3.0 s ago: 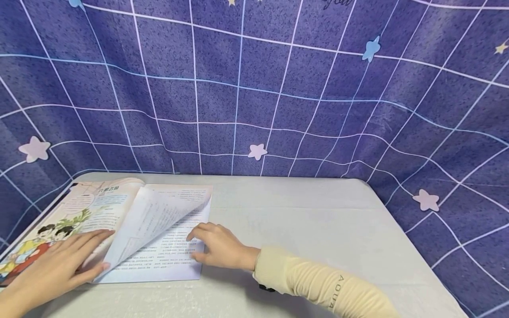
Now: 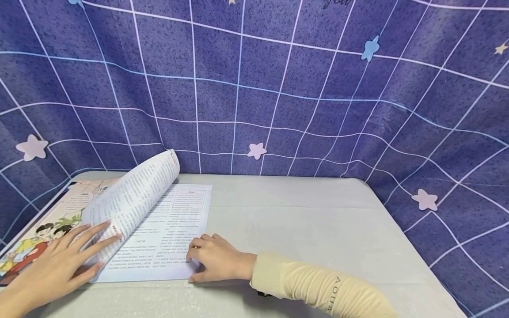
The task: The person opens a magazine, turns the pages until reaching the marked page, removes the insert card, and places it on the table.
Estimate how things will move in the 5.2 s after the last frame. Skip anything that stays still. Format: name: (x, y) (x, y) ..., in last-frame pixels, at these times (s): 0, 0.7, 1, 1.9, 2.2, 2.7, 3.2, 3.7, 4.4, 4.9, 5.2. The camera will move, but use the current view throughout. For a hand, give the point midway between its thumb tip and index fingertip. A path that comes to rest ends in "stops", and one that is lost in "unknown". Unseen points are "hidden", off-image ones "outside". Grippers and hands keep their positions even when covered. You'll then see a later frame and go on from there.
left hand: (108, 253) (105, 252) (105, 252) (99, 256) (100, 257) (105, 260) (105, 263) (108, 264) stops
right hand: (183, 273) (184, 272) (183, 271) (183, 272) (183, 271) (183, 266) (184, 262) (179, 252) (177, 246) stops

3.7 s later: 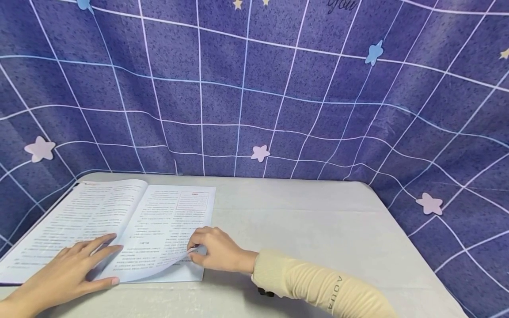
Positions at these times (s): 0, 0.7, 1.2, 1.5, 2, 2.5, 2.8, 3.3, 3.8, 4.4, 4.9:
left hand: (112, 264) (115, 265) (115, 264) (114, 263) (113, 259) (113, 256) (112, 252) (109, 246) (106, 242) (111, 247) (111, 249)
right hand: (183, 254) (182, 247) (182, 248) (183, 245) (185, 237) (185, 238) (184, 242) (183, 252) (182, 262) (183, 268) (183, 270)

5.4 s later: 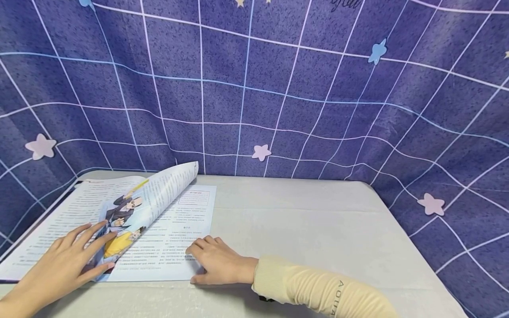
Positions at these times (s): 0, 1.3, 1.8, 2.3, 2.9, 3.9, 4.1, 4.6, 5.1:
left hand: (110, 248) (112, 249) (112, 248) (109, 250) (110, 253) (111, 263) (112, 264) (114, 264) (114, 261)
right hand: (183, 269) (185, 271) (186, 270) (185, 271) (186, 271) (184, 264) (185, 260) (181, 252) (183, 249)

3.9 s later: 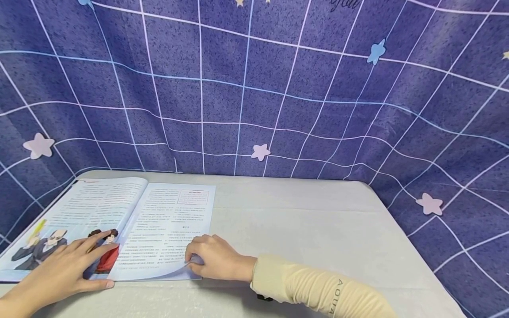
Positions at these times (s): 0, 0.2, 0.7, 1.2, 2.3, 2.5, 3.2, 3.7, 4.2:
left hand: (110, 263) (110, 264) (113, 264) (113, 260) (112, 254) (110, 246) (107, 242) (110, 246) (112, 250)
right hand: (183, 264) (184, 259) (180, 252) (182, 248) (185, 237) (184, 243) (183, 260) (183, 268) (183, 270)

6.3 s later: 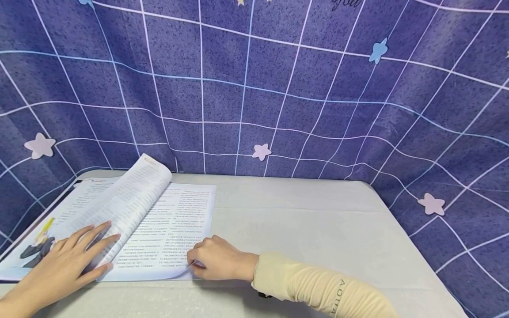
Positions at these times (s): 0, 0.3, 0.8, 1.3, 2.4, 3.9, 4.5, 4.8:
left hand: (111, 251) (110, 249) (108, 252) (107, 253) (112, 265) (111, 261) (109, 256) (109, 251)
right hand: (186, 268) (187, 266) (187, 263) (186, 257) (181, 249) (183, 236) (187, 237) (186, 244)

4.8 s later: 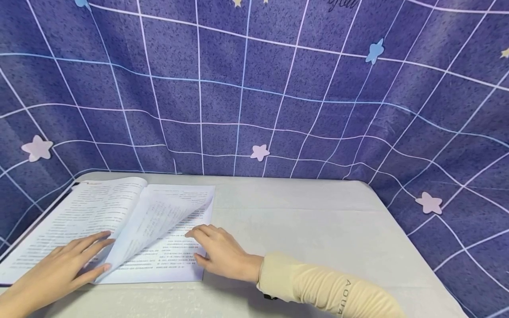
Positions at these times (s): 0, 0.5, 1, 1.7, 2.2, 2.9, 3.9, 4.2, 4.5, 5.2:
right hand: (185, 245) (183, 260) (182, 266) (183, 272) (183, 276) (184, 276) (185, 278) (185, 276) (186, 273) (189, 268)

